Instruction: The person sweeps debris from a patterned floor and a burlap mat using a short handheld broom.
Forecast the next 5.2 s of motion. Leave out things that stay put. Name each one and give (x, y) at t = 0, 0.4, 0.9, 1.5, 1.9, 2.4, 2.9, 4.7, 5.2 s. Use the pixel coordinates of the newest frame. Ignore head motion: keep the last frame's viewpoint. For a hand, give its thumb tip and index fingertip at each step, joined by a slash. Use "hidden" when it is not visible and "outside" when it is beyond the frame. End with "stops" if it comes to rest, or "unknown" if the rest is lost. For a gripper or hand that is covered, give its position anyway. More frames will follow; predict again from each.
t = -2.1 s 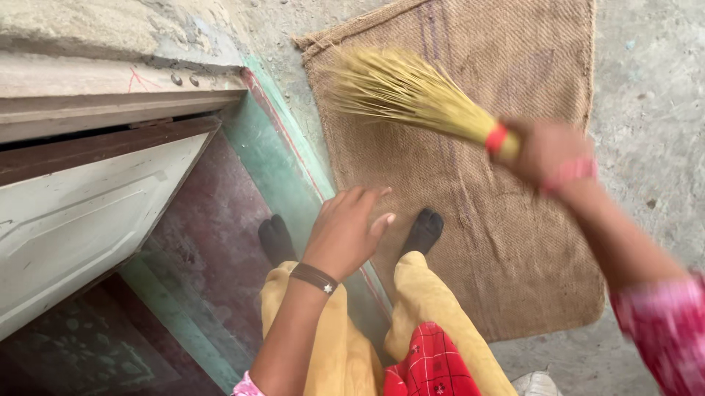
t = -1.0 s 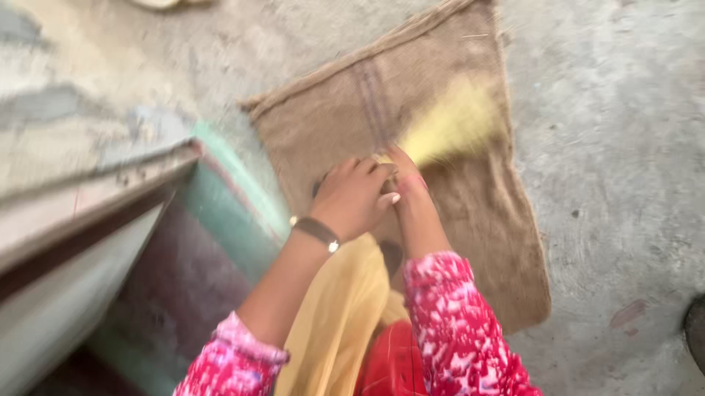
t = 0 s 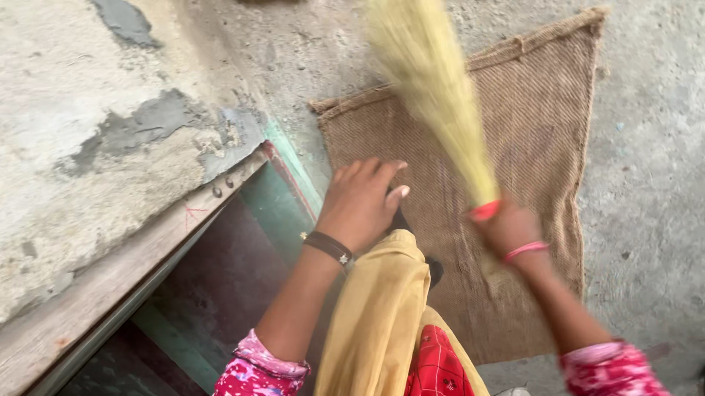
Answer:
short straw broom with red band: (446, 99) (446, 84) (446, 21) (479, 94) (633, 86) outside outside hidden hidden
left hand: (404, 192)/(402, 165) (384, 190)/(382, 164) (390, 159)/(388, 133) (492, 86)/(491, 63) (691, 43)/(689, 20) outside outside outside unknown
right hand: (464, 211)/(493, 192) (448, 158)/(463, 161) (474, 120)/(488, 120) (573, 120)/(579, 123) outside (639, 295)/(630, 311) (630, 176)/(627, 184) unknown

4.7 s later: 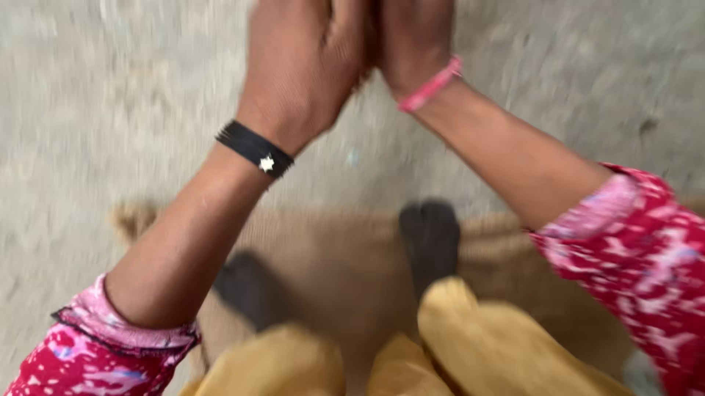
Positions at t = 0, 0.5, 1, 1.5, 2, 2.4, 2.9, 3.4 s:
short straw broom with red band: hidden hidden (156, 62) (185, 93) (179, 107) (211, 116) (188, 135) (186, 156)

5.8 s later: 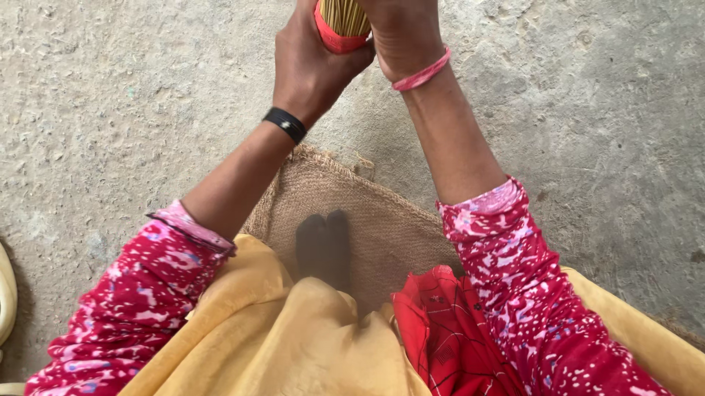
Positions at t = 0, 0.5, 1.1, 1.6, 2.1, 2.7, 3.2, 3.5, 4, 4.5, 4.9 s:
short straw broom with red band: (344, 15) outside outside (260, 49) (272, 7) outside outside outside outside outside outside
left hand: (376, 39)/outside (340, 46)/(316, 27) (226, 53)/(186, 55) (148, 142)/(109, 124) (167, 112)/(125, 99) (355, 32)/outside (308, 10)/outside (283, 18)/outside (314, 31)/outside (157, 23)/outside outside

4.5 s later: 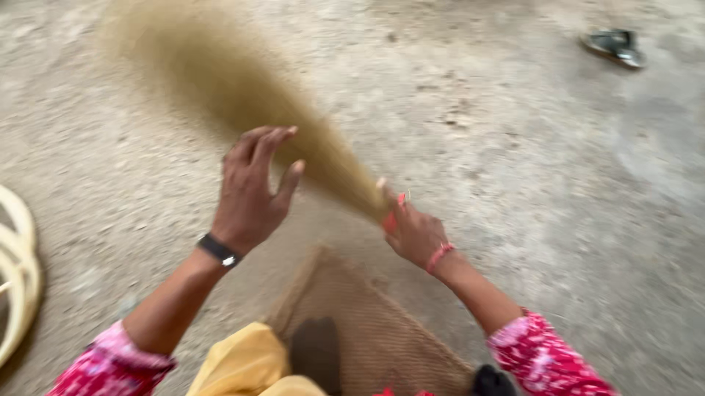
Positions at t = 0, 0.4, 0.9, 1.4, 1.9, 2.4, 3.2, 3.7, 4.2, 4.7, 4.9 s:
short straw broom with red band: (275, 123) (394, 41) (199, 98) outside (215, 82) (107, 162) (290, 57) (211, 62) outside outside outside
left hand: (295, 164)/(289, 133) (286, 139)/(279, 111) (367, 127)/(365, 124) (207, 197)/(207, 194) (288, 244)/(293, 242) (212, 243)/(217, 242) (214, 214)/(218, 213) (240, 200)/(243, 200) (228, 181)/(228, 182) (224, 191)/(223, 191) (216, 191)/(217, 191)
right hand: (392, 232)/(391, 188) (470, 98)/(462, 58) (365, 129)/(338, 88) (349, 5)/outside (309, 74)/(316, 58) (219, 134)/(190, 118) (394, 66)/(371, 39) (335, 66)/(307, 44) outside outside outside

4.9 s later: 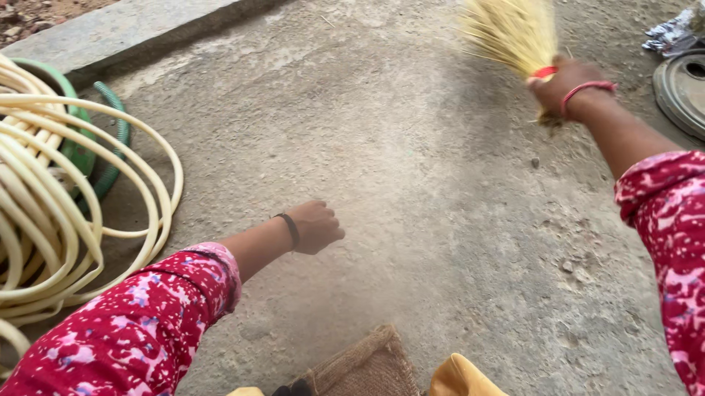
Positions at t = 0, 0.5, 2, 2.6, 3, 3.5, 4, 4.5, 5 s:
short straw broom with red band: (518, 38) (384, 106) (328, 137) (425, 8) (255, 117) (338, 5) (331, 15) (167, 9) outside
left hand: (323, 238)/(324, 238) (346, 245)/(346, 245) (372, 203)/(373, 200) (359, 141)/(362, 136) (253, 206)/(258, 209) (262, 180)/(272, 180) (252, 189)/(256, 191) (246, 182)/(253, 185) (243, 190)/(248, 192)
right hand: (529, 80)/(549, 67) (459, 141)/(452, 126) (415, 158)/(397, 138) (476, 68)/(489, 36) (341, 127)/(329, 110) (390, 59)/(389, 40) (371, 49)/(373, 37) (238, 56)/(227, 42) (379, 32)/(392, 23)

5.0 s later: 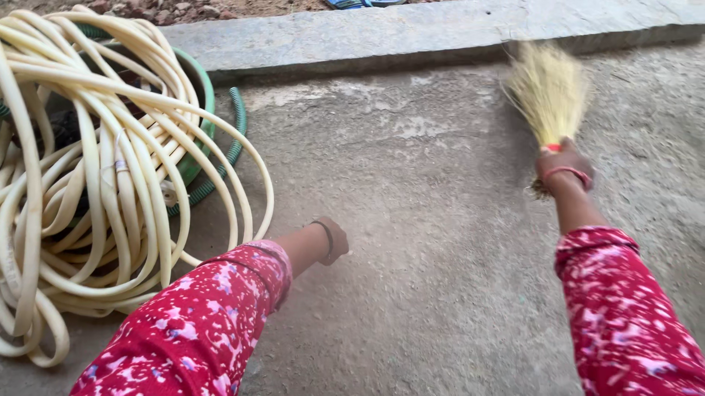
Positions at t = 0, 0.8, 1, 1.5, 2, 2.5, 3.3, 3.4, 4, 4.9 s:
short straw broom with red band: (549, 101) (377, 62) (476, 64) (351, 136) (561, 110) (688, 180) (692, 359) outside outside outside
left hand: (324, 253)/(327, 254) (329, 271)/(336, 268) (321, 271)/(330, 269) (349, 260)/(357, 261) (336, 260)/(340, 261) (370, 263)/(373, 264) (535, 322)/(547, 282) (515, 348)/(553, 329) (558, 346)/(584, 330) (698, 226)/outside
right hand: (543, 150)/(560, 144) (424, 107)/(420, 98) (499, 114)/(510, 105) (444, 173)/(434, 157) (564, 167)/(585, 152) outside outside outside outside (535, 320)/(513, 296)

